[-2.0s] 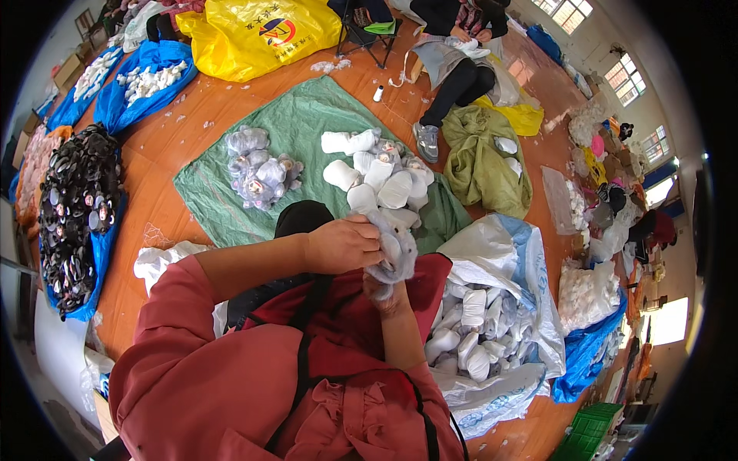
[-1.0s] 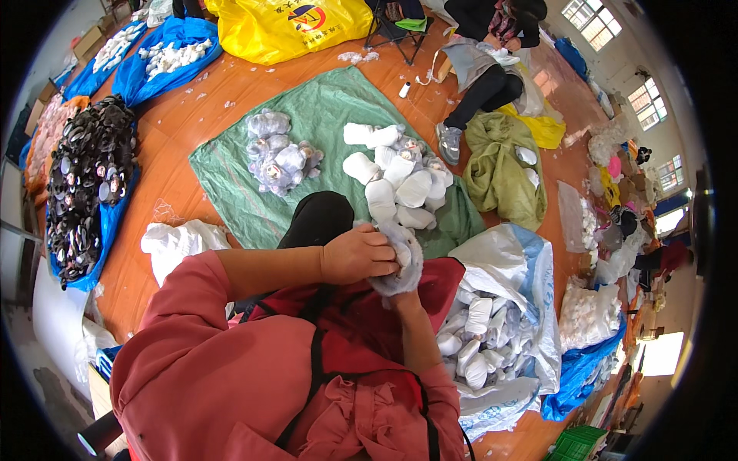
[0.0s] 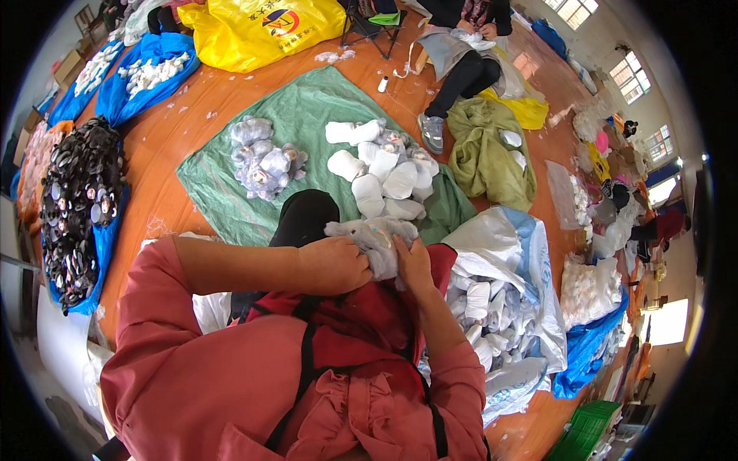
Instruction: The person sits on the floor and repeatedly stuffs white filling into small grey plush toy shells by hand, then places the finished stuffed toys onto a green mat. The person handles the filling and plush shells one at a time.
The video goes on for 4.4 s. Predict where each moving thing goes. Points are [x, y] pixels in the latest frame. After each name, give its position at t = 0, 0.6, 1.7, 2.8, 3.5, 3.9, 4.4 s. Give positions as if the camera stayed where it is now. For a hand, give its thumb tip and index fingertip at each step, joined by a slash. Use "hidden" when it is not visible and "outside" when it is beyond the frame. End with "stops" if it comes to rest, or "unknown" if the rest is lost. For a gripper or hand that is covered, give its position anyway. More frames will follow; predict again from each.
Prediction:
grey plush toy shell: [376, 243] [382, 239] [375, 235] [370, 266] [360, 286] [355, 279] [340, 255]
left hand: [354, 280]/[356, 273] [370, 265]/[381, 258] [350, 260]/[366, 253] [356, 276]/[363, 268] [368, 276]/[368, 271] [367, 286]/[371, 276] [350, 257]/[358, 193]
right hand: [394, 237]/[402, 234] [364, 248]/[365, 229] [416, 253]/[420, 244] [386, 279]/[386, 269] [387, 282]/[386, 271] [380, 293]/[377, 282] [367, 246]/[361, 237]

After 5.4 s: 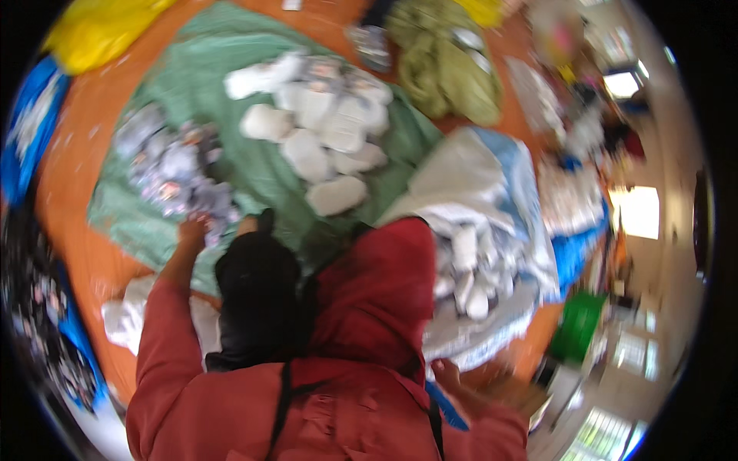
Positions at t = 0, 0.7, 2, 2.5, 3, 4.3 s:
grey plush toy shell with white lining: hidden [430, 284] [473, 281] [369, 314] [338, 350] [348, 362]
left hand: [202, 238]/[204, 223] [159, 271]/[154, 266] [368, 296]/[371, 259] [366, 333]/[340, 272] [333, 344]/[326, 288] [356, 398]/[382, 357]
right hand: [435, 359]/[434, 361] [413, 290]/[436, 282] [466, 309]/[492, 291] [370, 330]/[397, 281] [356, 336]/[369, 307] [333, 327]/[323, 318]

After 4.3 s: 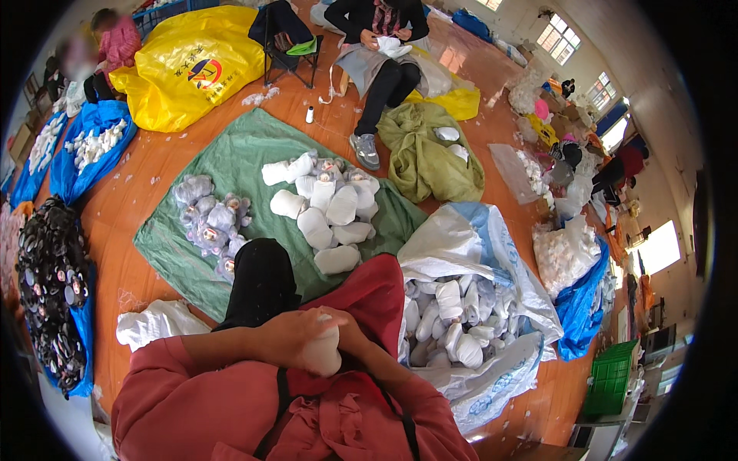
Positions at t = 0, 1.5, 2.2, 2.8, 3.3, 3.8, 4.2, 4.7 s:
grey plush toy shell with white lining: [322, 347] [328, 330] [308, 340] [318, 316] [323, 309] [314, 288] [313, 282] [301, 282]
left hand: [321, 369]/[342, 324] [328, 355]/[338, 331] [300, 352]/[324, 337] [312, 326]/[325, 321] [331, 338]/[350, 318] [304, 280]/[311, 260] [306, 270]/[298, 254] [286, 272]/[284, 266]
right hand: [315, 328]/[309, 319] [321, 323]/[313, 314] [311, 354]/[308, 331] [310, 321]/[312, 317] [310, 308]/[312, 305] [317, 296]/[329, 290] [323, 287]/[340, 278] [320, 306]/[336, 305]

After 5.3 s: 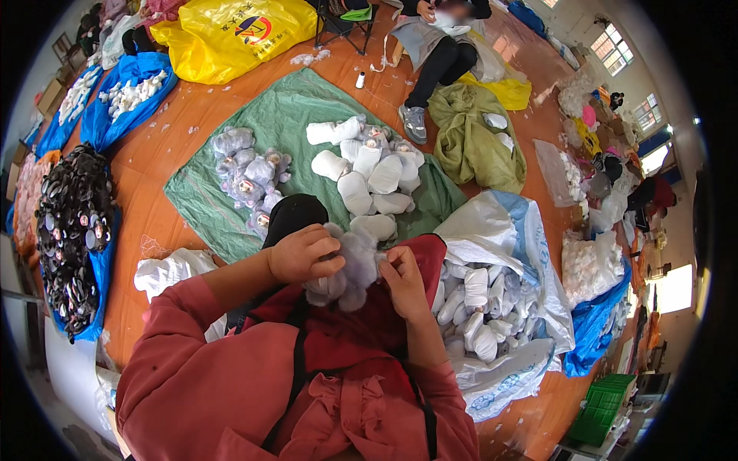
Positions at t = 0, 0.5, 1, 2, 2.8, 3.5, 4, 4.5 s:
grey plush toy shell with white lining: [347, 269] [352, 262] [347, 280] [361, 274] [358, 284] [350, 270] [368, 256] [319, 197]
left hand: [332, 264]/[337, 263] [324, 258]/[328, 254] [329, 252]/[330, 247] [349, 260]/[361, 249] [340, 300]/[352, 256] [331, 277]/[339, 260] [341, 265]/[351, 249] [295, 198]/[300, 181]
right hand: [380, 263]/[386, 257] [393, 258]/[393, 249] [390, 257]/[378, 266] [373, 265]/[379, 252] [362, 274]/[360, 265] [385, 282]/[391, 262] [367, 284]/[369, 260] [423, 229]/[416, 221]

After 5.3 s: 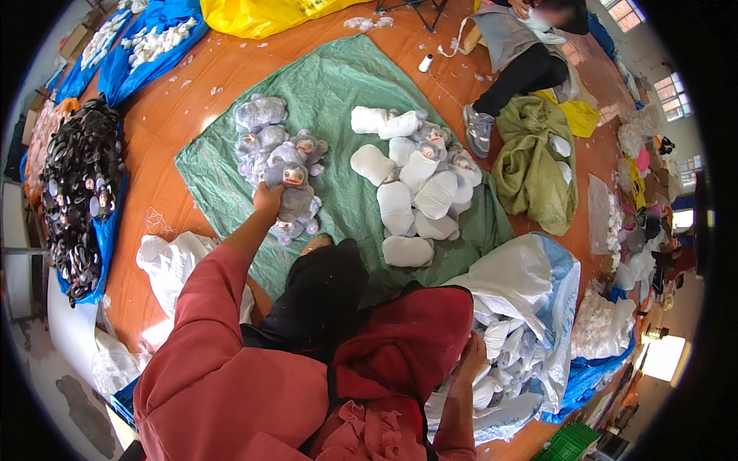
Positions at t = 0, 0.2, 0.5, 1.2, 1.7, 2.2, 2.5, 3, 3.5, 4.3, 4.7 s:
grey plush toy shell with white lining: [408, 251] [408, 251] [408, 251] [408, 250] [402, 256] [486, 283] [439, 371] [416, 400] [427, 386] [385, 404] [370, 385]
left hand: [283, 185]/[272, 183] [281, 183]/[269, 183] [271, 202]/[256, 201] [229, 248]/[217, 233] [249, 247]/[242, 236] [386, 222]/[393, 211] [408, 307]/[422, 299] [397, 346]/[411, 322] [400, 360]/[405, 330] [368, 351]/[379, 334] [375, 343]/[380, 330]
right hand: [474, 335]/[471, 330] [479, 312]/[477, 309] [461, 294]/[460, 290] [405, 256]/[425, 248] [395, 262]/[412, 255] [464, 282]/[482, 258] [429, 330]/[447, 304] [417, 339]/[434, 324] [428, 311]/[426, 306] [391, 377]/[385, 322] [358, 344]/[372, 323]

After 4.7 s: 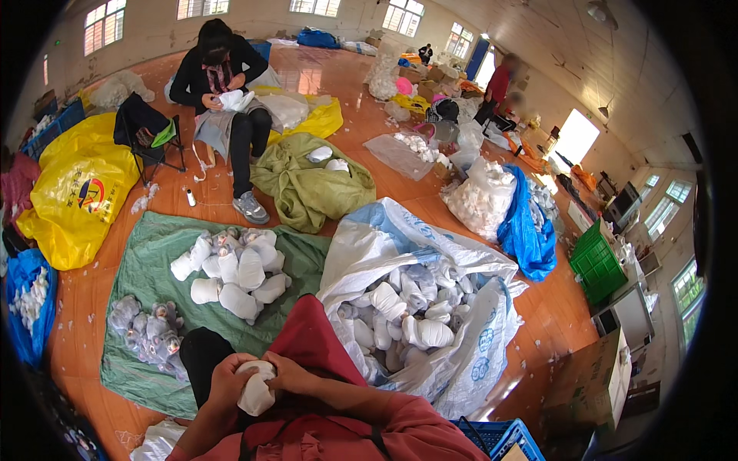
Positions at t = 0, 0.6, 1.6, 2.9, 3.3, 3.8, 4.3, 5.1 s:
grey plush toy shell with white lining: [256, 386] [263, 360] [246, 335] [248, 361] [241, 358] [263, 372] [279, 366] [256, 363]
left hand: [258, 371]/[256, 362] [281, 383]/[280, 361] [238, 327]/[234, 316] [235, 352]/[239, 339] [224, 354]/[218, 343] [255, 362]/[255, 350] [266, 386]/[261, 379] [215, 363]/[213, 355]
right hand: [263, 385]/[258, 367] [263, 350]/[260, 346] [253, 349]/[257, 328] [255, 346]/[254, 348] [260, 363]/[254, 356] [266, 332]/[272, 336] [280, 319]/[282, 330] [275, 332]/[277, 343]

